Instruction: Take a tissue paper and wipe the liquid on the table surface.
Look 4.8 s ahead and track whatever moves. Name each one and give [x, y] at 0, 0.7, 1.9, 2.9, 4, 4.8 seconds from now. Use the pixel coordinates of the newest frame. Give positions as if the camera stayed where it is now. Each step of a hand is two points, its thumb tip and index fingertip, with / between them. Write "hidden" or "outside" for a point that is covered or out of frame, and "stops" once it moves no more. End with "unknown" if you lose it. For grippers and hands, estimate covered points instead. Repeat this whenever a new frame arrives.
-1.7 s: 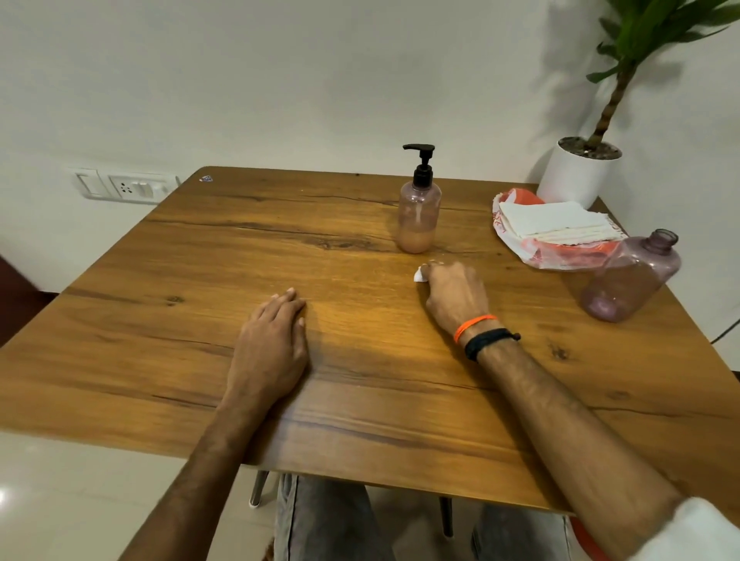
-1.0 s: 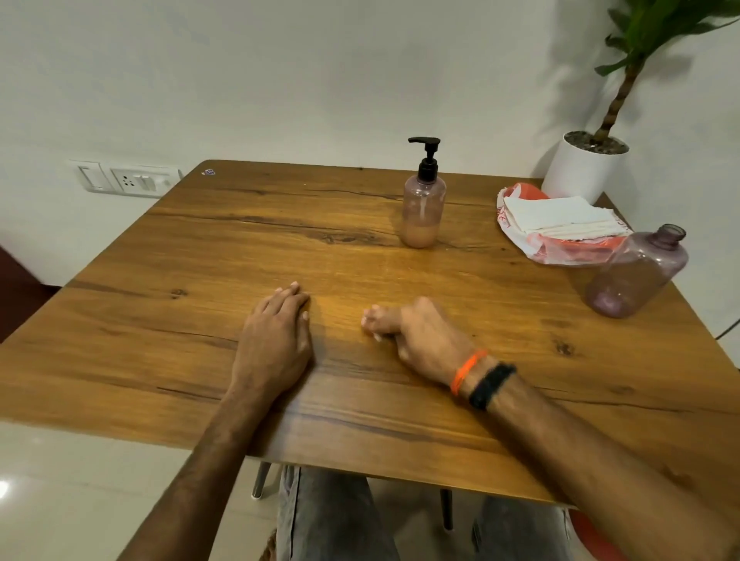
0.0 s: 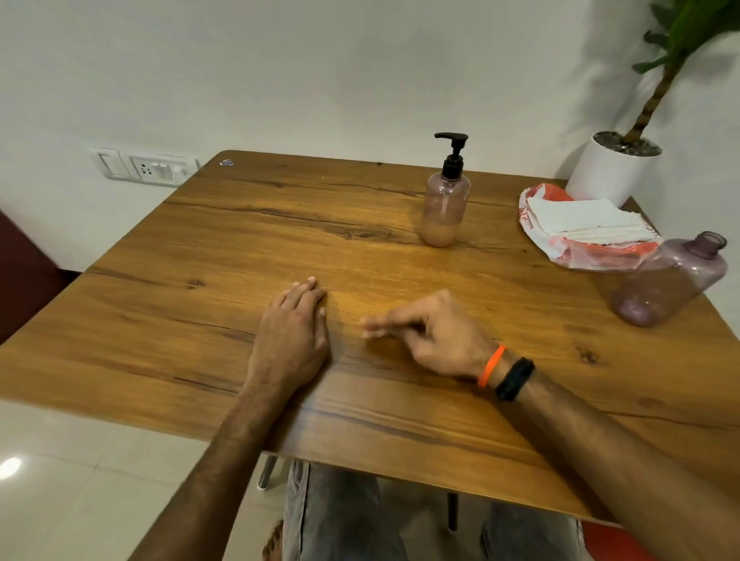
small white tissue paper: hidden [352, 355] hidden [437, 311] hidden [419, 314]
left hand: [322, 311]/[322, 288] [323, 311]/[323, 288] [321, 312]/[322, 290] [321, 312]/[323, 289] [319, 313]/[321, 292] [361, 301]/[363, 279]
right hand: [402, 329]/[365, 318] [383, 349]/[342, 346] [417, 279]/[386, 265] [470, 334]/[430, 316] [390, 365]/[355, 349] [426, 315]/[418, 300]

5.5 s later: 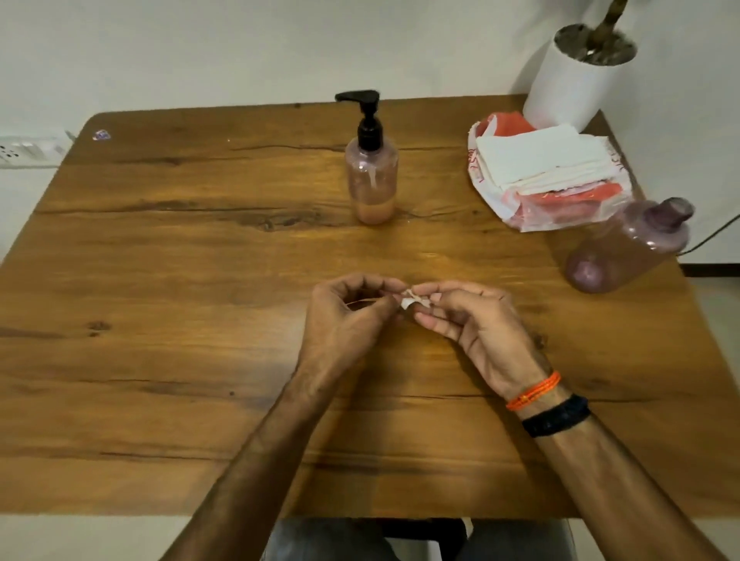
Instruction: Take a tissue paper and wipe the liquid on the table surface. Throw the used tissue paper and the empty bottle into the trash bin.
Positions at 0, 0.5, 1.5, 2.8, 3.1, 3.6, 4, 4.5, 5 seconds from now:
small white tissue paper: [414, 301] [643, 346] [715, 418] hidden hidden hidden hidden hidden hidden
empty purple bottle without cap: [628, 246] [628, 246] [628, 246] [628, 246] [610, 257] [731, 308] [732, 409] [625, 419] [625, 419]
left hand: [401, 298]/[404, 290] [648, 353]/[641, 333] [718, 427]/[709, 419] [675, 309]/[644, 287] [669, 253]/[602, 221] outside outside [714, 429]/[687, 409] outside
right hand: [431, 300]/[416, 294] [650, 358]/[660, 336] [720, 437]/[714, 413] [735, 311]/[738, 274] [663, 278]/[672, 237] outside outside [726, 455]/[725, 439] outside

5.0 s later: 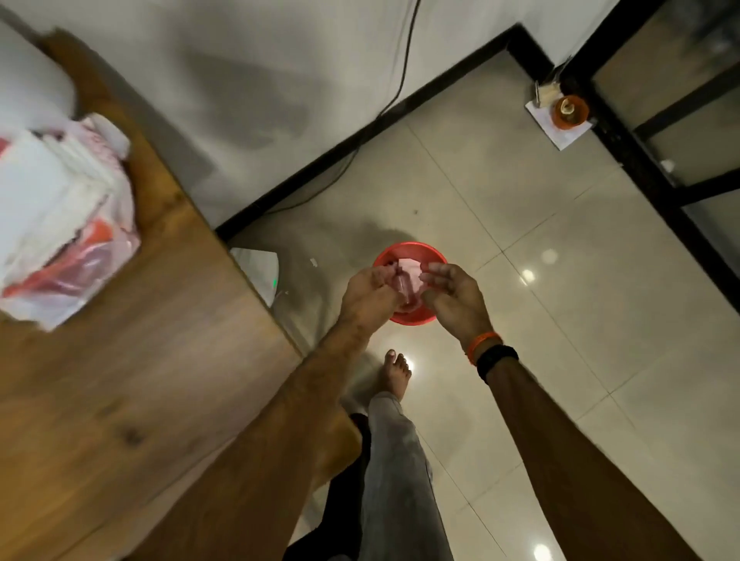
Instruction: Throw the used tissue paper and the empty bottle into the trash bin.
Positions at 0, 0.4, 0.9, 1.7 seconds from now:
left hand: [406, 298]/[409, 286] [210, 348]/[202, 314] outside outside
right hand: [428, 297]/[426, 275] [269, 347]/[269, 302] outside outside

